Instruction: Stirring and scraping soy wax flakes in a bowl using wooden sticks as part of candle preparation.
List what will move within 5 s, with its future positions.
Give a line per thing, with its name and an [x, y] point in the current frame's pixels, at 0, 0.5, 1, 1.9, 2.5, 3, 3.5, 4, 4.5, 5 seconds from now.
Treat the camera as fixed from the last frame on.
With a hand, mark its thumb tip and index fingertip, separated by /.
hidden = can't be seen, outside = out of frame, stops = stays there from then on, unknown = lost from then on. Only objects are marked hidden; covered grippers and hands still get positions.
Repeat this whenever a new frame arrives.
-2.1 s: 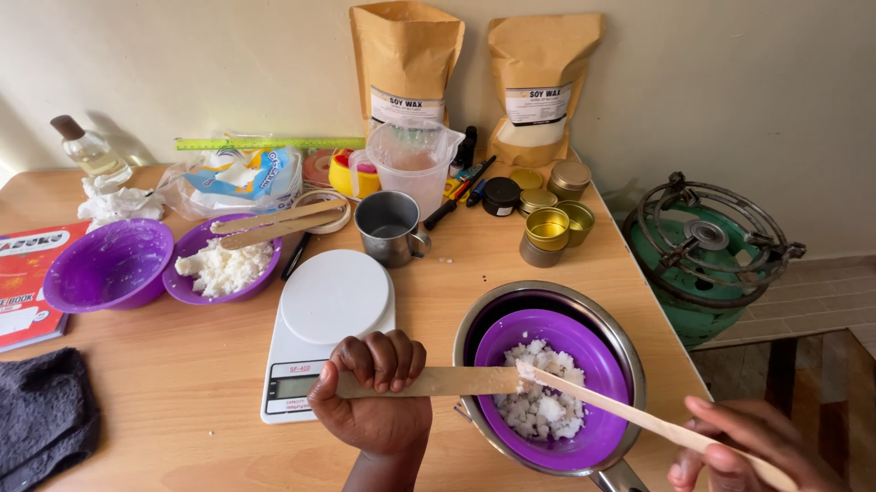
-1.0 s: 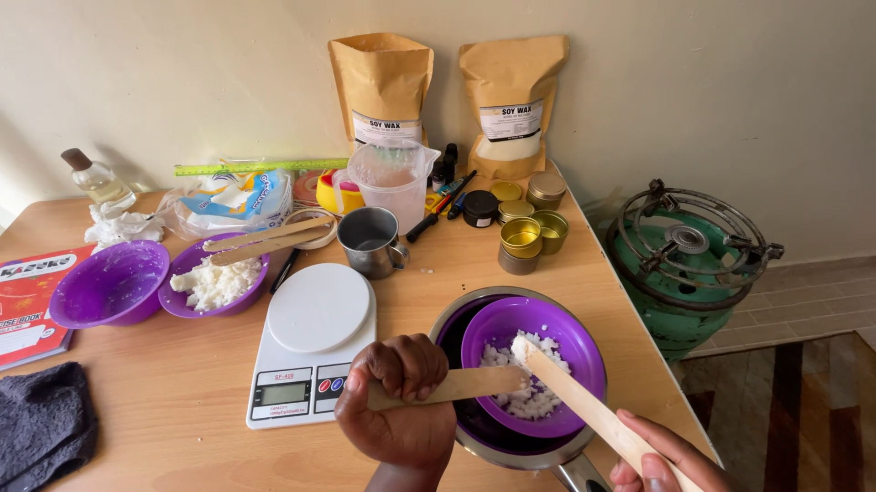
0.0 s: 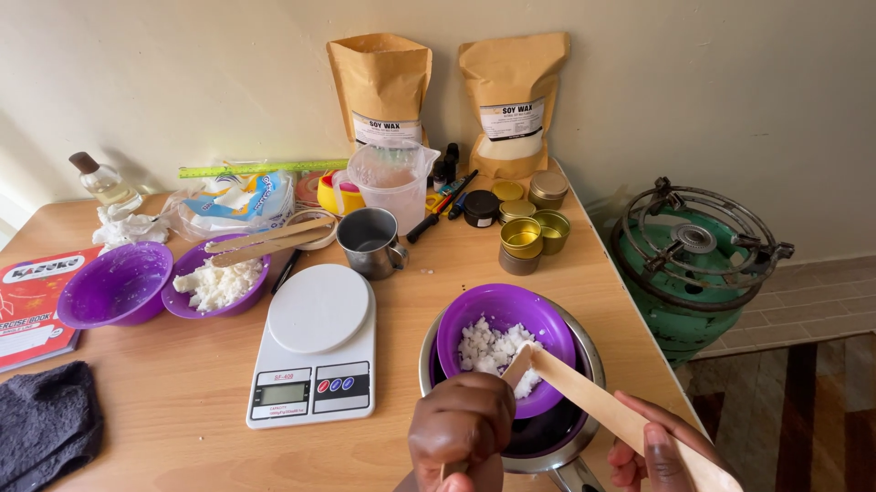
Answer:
flat wooden stick: [504, 385] [481, 367] [491, 388] [497, 398] [493, 396] [497, 401] [498, 397] [485, 393] [485, 405] [480, 404]
flat wooden stick: [630, 425] [617, 420] [595, 417] [594, 422] [596, 428] [594, 423] stops
purple plastic bowl of wax flakes: [505, 350] [495, 354] [489, 376] stops
left hand: [458, 480]/[472, 463] [448, 462]/[464, 445] [520, 468]/[482, 483] [544, 487]/outside [528, 489]/outside [537, 473]/outside [541, 464]/outside [502, 469]/[480, 490] [520, 474]/outside [512, 473]/outside
right hand: [652, 427]/[621, 396] [661, 436]/[626, 404] [618, 426]/[592, 396] [616, 447]/[592, 406] [621, 444]/[595, 412] [620, 445]/[595, 409] [619, 444]/[594, 410] [638, 458]/[611, 415] [617, 452]/[593, 414] [623, 443]/[598, 410]

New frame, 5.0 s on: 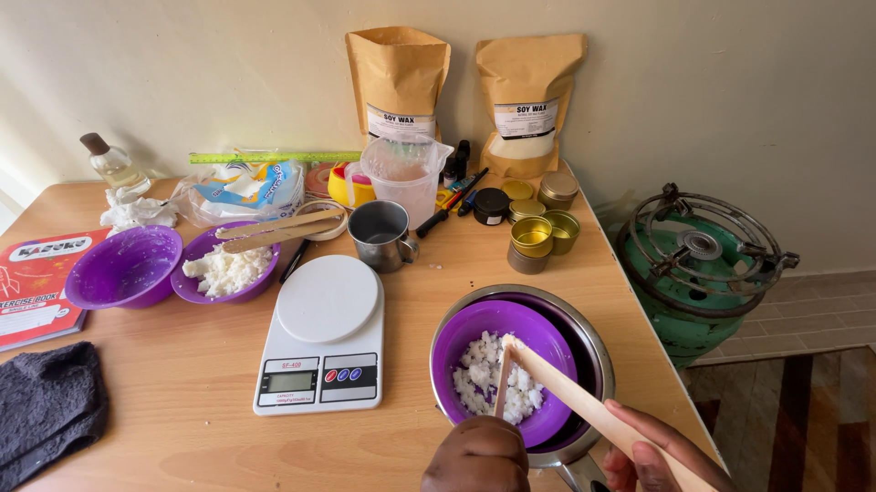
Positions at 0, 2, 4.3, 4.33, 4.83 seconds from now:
flat wooden stick: [501, 396] [448, 386] [468, 403] [465, 404] [471, 417]
flat wooden stick: [605, 420] [626, 441] [558, 376] [559, 377] [528, 410]
left hand: [534, 464]/outside [457, 467]/[489, 463] [433, 465]/[451, 470] [437, 465]/[442, 468] [461, 475]/[467, 472]
right hand: [636, 441]/[609, 408] [668, 483]/[615, 441] [605, 439]/[582, 384] [606, 440]/[582, 385] [577, 464]/[548, 414]

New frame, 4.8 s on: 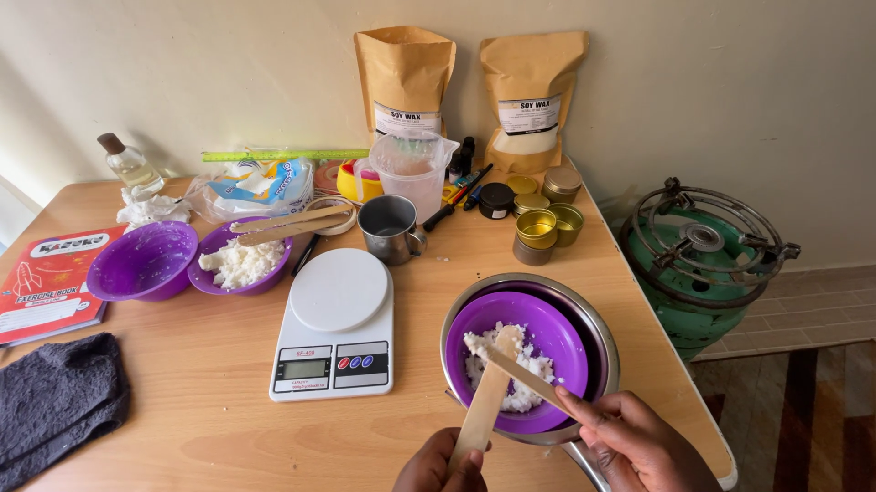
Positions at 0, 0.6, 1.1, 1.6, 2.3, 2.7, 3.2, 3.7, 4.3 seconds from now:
flat wooden stick: [486, 399] [491, 402] [496, 404] [494, 406] [490, 406] [493, 408] [491, 410] [494, 409] [502, 410]
left hand: [478, 453]/[483, 451] [484, 453]/[495, 453] [488, 453]/[497, 456] [485, 454]/[495, 458] [483, 452]/[492, 460] [487, 453]/[496, 460] stops
right hand: [591, 439]/[561, 392] [592, 417]/[563, 373] [578, 434]/[554, 385] [591, 422]/[563, 382] [589, 432]/[556, 387] [605, 425]/[566, 380] [607, 439]/[563, 392] [604, 432]/[573, 381] [606, 441]/[579, 417]

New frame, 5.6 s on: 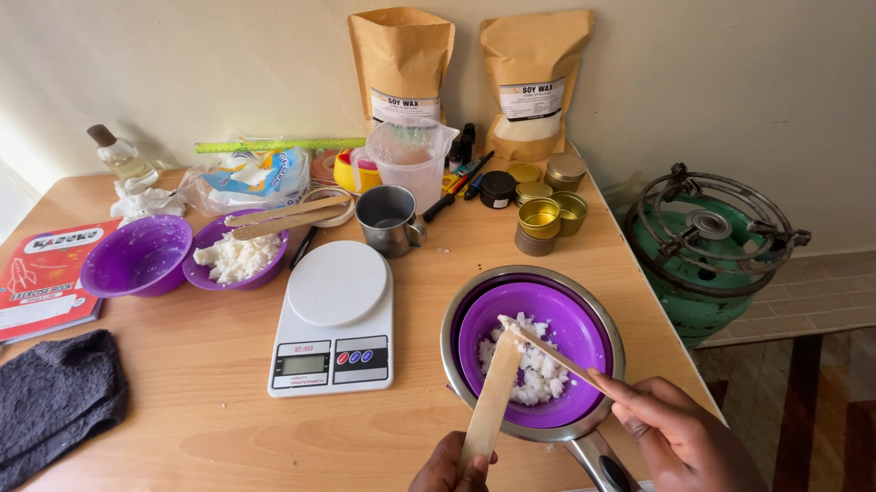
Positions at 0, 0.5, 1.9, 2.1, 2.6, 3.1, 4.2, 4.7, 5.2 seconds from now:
flat wooden stick: [493, 399] [496, 398] [509, 374] [509, 373] [497, 376] [512, 382] [494, 372] [506, 378] [506, 388]
flat wooden stick: [572, 366] [589, 386] [600, 397] [600, 398] [617, 390] [604, 391] [585, 400] [588, 393] [593, 381]
purple plastic bowl of wax flakes: [532, 354] [532, 354] [532, 354] [532, 354] [534, 345] [536, 332] stops
left hand: [484, 457]/[490, 461] [487, 449]/[477, 459] [472, 454]/[474, 443] [474, 451]/[474, 447] [481, 431]/[462, 444] [494, 442]/[477, 449] [487, 421]/[497, 450] [499, 430]/[509, 463] [501, 441]/[511, 473]
right hand: [625, 418]/[595, 371] [612, 424]/[597, 372] [641, 443]/[633, 395] [646, 442]/[633, 393] [660, 444]/[654, 385] [636, 438]/[626, 392] [640, 454]/[612, 405] [638, 436]/[608, 399] [634, 415]/[604, 381]

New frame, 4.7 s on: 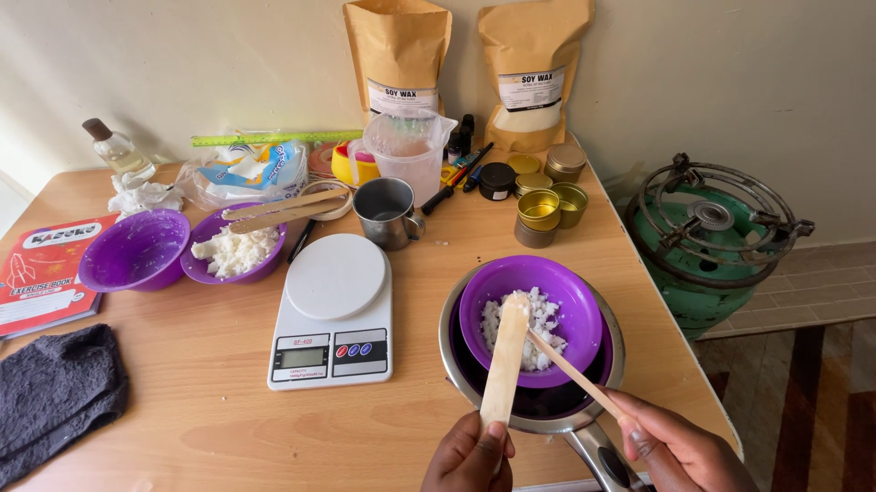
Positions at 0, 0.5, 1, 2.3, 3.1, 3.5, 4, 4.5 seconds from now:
flat wooden stick: [504, 369] [503, 379] [534, 392] [498, 365] [504, 376] [499, 376] stops
flat wooden stick: [586, 384] [591, 372] [602, 354] [583, 369] [584, 334] [574, 355] [586, 372] [566, 356]
left hand: [496, 421]/[506, 453] [498, 432]/[508, 463] [522, 447]/[525, 479] [496, 406]/[503, 432] [495, 419]/[503, 447] [493, 418]/[502, 445] [491, 418]/[500, 445] [492, 426]/[502, 453]
right hand: [635, 426]/[605, 390] [631, 406]/[601, 372] [621, 400]/[619, 346] [630, 431]/[612, 367] [616, 386]/[606, 343] [624, 398]/[606, 355] [637, 412]/[602, 369] [618, 397]/[587, 364]

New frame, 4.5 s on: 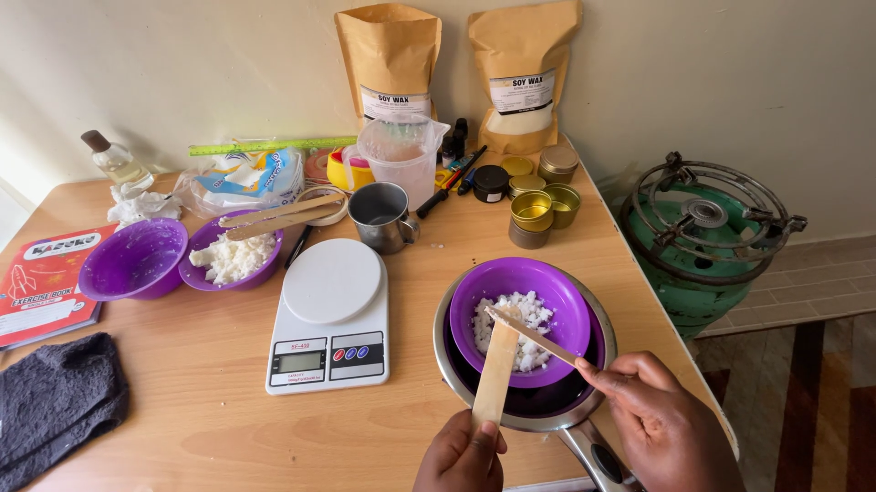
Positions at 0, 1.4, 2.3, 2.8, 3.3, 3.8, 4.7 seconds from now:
flat wooden stick: [494, 379] [463, 355] [468, 351] [472, 359] [458, 354] [466, 376] [312, 319]
flat wooden stick: [558, 353] [618, 354] [596, 354] [578, 365] [612, 356] [612, 371] [637, 390]
left hand: [488, 423]/[498, 449] [453, 399]/[441, 370] [438, 399]/[438, 373] [425, 418]/[439, 372] [441, 402]/[427, 370] [436, 403]/[484, 429] [301, 381]/[321, 359]
right hand: [610, 392]/[578, 360] [644, 412]/[623, 372] [647, 428]/[622, 393] [636, 433]/[604, 397] [651, 413]/[625, 382] [646, 449]/[627, 376] [662, 435]/[655, 401]

